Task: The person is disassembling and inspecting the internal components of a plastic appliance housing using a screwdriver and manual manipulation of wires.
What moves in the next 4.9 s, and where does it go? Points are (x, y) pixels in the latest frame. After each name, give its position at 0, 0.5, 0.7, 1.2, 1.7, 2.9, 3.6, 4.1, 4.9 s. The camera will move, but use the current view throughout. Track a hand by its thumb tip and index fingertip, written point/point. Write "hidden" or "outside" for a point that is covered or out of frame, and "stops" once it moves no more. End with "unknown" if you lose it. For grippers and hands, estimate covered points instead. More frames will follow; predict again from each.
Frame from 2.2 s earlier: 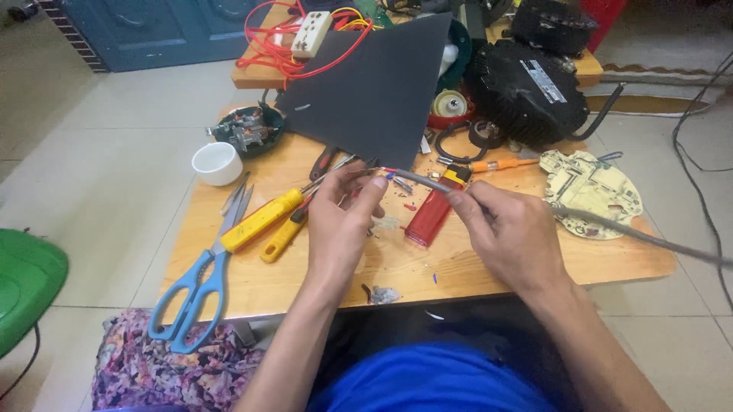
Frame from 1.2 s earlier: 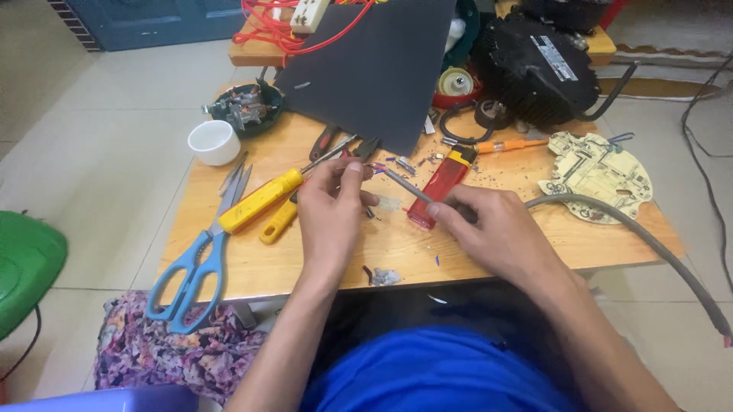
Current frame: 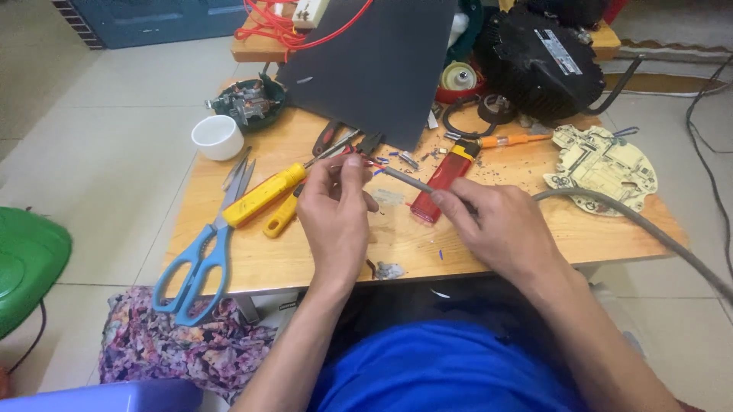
left hand: (354, 160)/(358, 156) (343, 162)/(348, 159) (344, 165)/(348, 159) (366, 172)/(355, 157) (341, 162)/(354, 167) (350, 169)/(337, 155) (354, 165)/(353, 157) (361, 157)/(357, 152) (389, 120)/(406, 124)
right hand: (436, 193)/(459, 218) (423, 204)/(446, 223) (422, 204)/(445, 227) (426, 203)/(445, 225) (421, 205)/(444, 230) (425, 208)/(429, 205) (425, 209)/(428, 209) (419, 215)/(429, 211) (547, 148)/(522, 176)

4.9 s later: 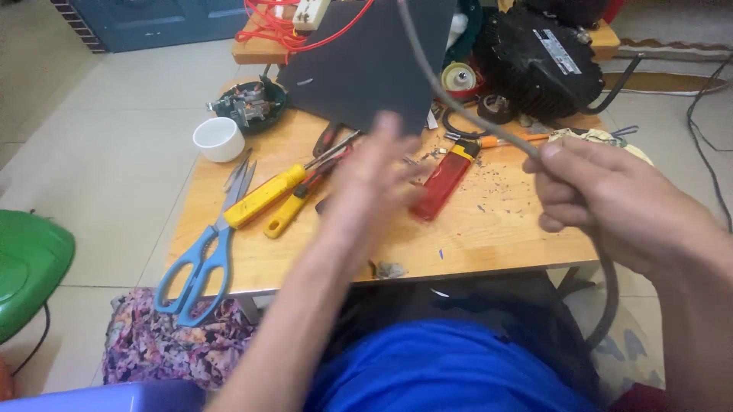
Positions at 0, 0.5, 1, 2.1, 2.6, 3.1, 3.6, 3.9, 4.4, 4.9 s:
gray cable with stripped wire ends: (567, 183) (424, 192) (358, 196) (364, 210) (369, 203) stops
black finned round motor with label: (539, 63) (539, 63) (539, 63) (539, 60) (540, 58) (539, 58) (541, 56) (535, 52) (544, 49) (560, 43)
left hand: (387, 121)/(405, 125) (441, 152)/(453, 148) (358, 131)/(373, 125) (366, 147)/(363, 137) (375, 161)/(378, 159) stops
right hand: (545, 148)/(521, 175) (415, 200)/(396, 207) (468, 163)/(440, 184) (555, 66)/(519, 105) (583, 57)/(522, 102) (553, 73)/(518, 98) (544, 79)/(528, 94) (536, 79)/(526, 85) (541, 80)/(539, 77) (564, 84)/(571, 90)

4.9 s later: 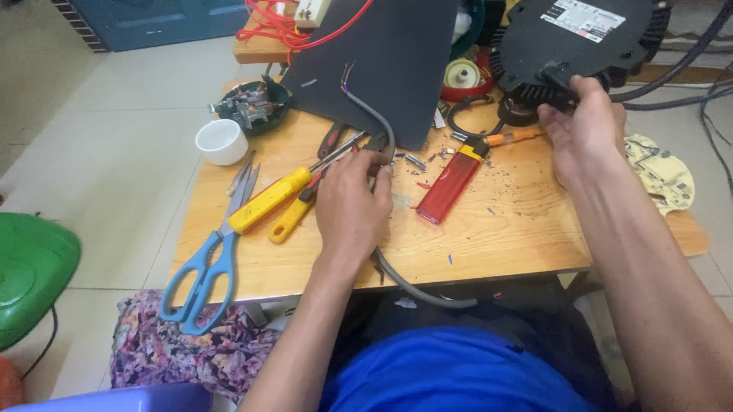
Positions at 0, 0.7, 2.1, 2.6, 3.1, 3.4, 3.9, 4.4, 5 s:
gray cable with stripped wire ends: (380, 208) (381, 210) (386, 207) (348, 292) stops
black finned round motor with label: (575, 40) (574, 43) (564, 54) (571, 58) stops
round black plastic housing with terminal block: outside outside outside outside (591, 42) (620, 44) (596, 49) (496, 132) (527, 174)
left hand: (385, 169)/(386, 166) (390, 171)/(389, 168) (392, 164)/(386, 157) (472, 164)/(471, 153) (529, 226)/(527, 215) (517, 222)/(521, 212) (486, 203)/(490, 211) (443, 174)/(417, 180) (427, 180)/(429, 180)
right hand: (578, 82)/(585, 88) (583, 86)/(598, 95) (609, 61)/(547, 90) (589, 64)/(574, 74) (579, 72)/(595, 47) (604, 73)/(609, 63) (574, 121)/(575, 108) (503, 197)/(498, 186) (572, 133)/(522, 122)

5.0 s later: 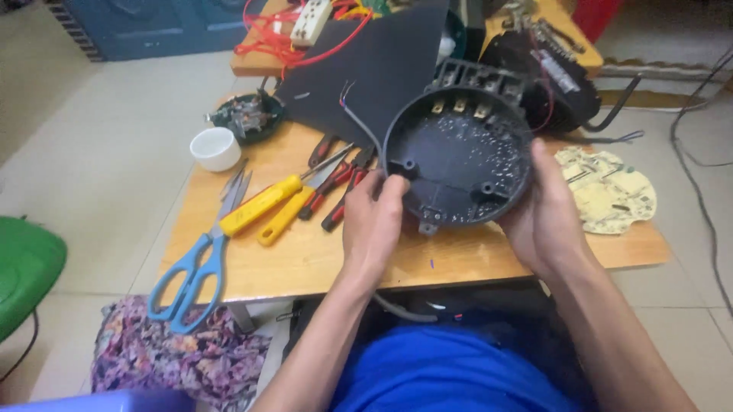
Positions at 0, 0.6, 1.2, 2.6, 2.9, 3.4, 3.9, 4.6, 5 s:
gray cable with stripped wire ends: (376, 151) (376, 151) (376, 151) (382, 184) (379, 166) (388, 159) (381, 166) (394, 168) (332, 168)
round black plastic housing with terminal block: (458, 154) (464, 169) (516, 205) (513, 104) (506, 81) (512, 21) (504, 52) (543, 138) (459, 130)
left hand: (407, 181)/(411, 182) (420, 187)/(414, 185) (454, 181)/(442, 182) (402, 162)/(402, 183) (396, 159)/(396, 186) (401, 163)/(398, 186) (389, 162)/(388, 189) (392, 215)/(392, 231) (362, 196)/(362, 215)
right hand: (538, 139)/(496, 130) (519, 162)/(501, 147) (572, 169)/(549, 173) (573, 164)/(560, 147) (569, 169)/(557, 148) (575, 130)/(543, 120) (537, 138)/(520, 132) (603, 258)/(599, 205) (547, 187)/(535, 178)

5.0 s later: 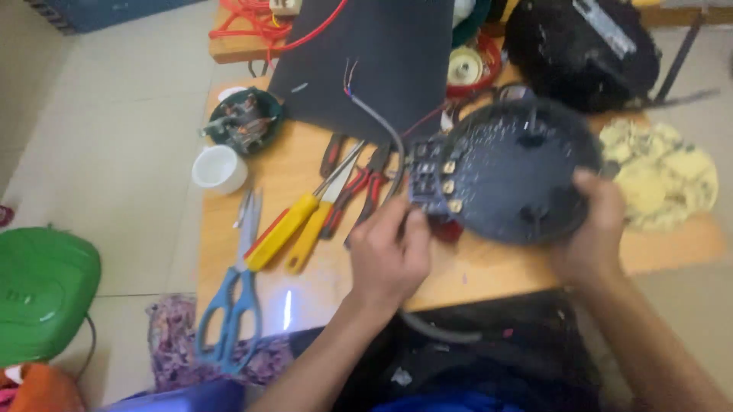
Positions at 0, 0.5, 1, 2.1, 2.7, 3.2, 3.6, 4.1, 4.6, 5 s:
gray cable with stripped wire ends: (392, 200) (388, 199) (371, 255) stops
round black plastic housing with terminal block: (521, 172) (509, 167) (551, 153) (566, 158) (592, 147) (567, 152) (569, 154) (573, 155) stops
yellow and red handled screwdriver: (291, 223) (291, 223) (329, 186) (373, 259) (388, 259) (415, 271) stops
left hand: (411, 212)/(411, 228) (401, 193)/(395, 217) (338, 187)/(320, 169) (399, 252)/(383, 222) (399, 259)/(396, 237) (431, 271)/(417, 247) (428, 275)/(418, 252) (426, 273)/(420, 247) stops
right hand: (583, 178)/(569, 167) (558, 172)/(560, 175) (605, 158)/(594, 139) (597, 168)/(620, 151) (608, 170)/(667, 118) (605, 176)/(632, 108) (606, 179)/(629, 112) (610, 180)/(629, 116) (610, 174)/(632, 114) (607, 171)/(638, 114)

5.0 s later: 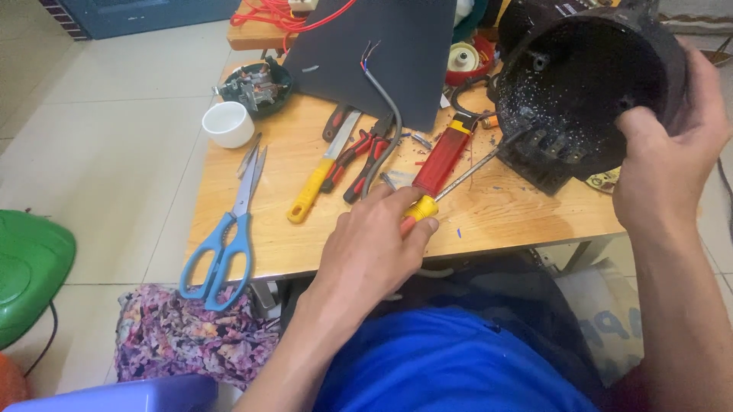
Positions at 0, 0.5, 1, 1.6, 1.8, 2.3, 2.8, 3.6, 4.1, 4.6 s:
round black plastic housing with terminal block: (589, 95) (585, 94) (571, 99) (576, 94) (581, 90) (568, 84) (567, 84) (553, 108) (535, 110) (568, 101)
yellow and red handled screwdriver: (419, 211) (425, 208) (429, 246) (431, 212) (426, 206) (416, 218) (427, 212) (323, 160) (324, 160) (334, 159)
left hand: (432, 220)/(422, 197) (434, 222)/(415, 200) (463, 217)/(461, 237) (396, 234)/(415, 215) (425, 225)/(417, 193) (414, 193)/(451, 209) (436, 222)/(422, 223) (328, 171)/(311, 155) (336, 171)/(312, 158) (336, 169)/(328, 160)
right hand: (622, 113)/(658, 43) (623, 119)/(658, 46) (614, 121)/(634, 49) (569, 146)/(597, 96) (597, 141)/(609, 98) (593, 134)/(589, 89) (591, 131)/(587, 84) (594, 110)/(591, 100) (579, 116)/(568, 95) (612, 106)/(604, 92)

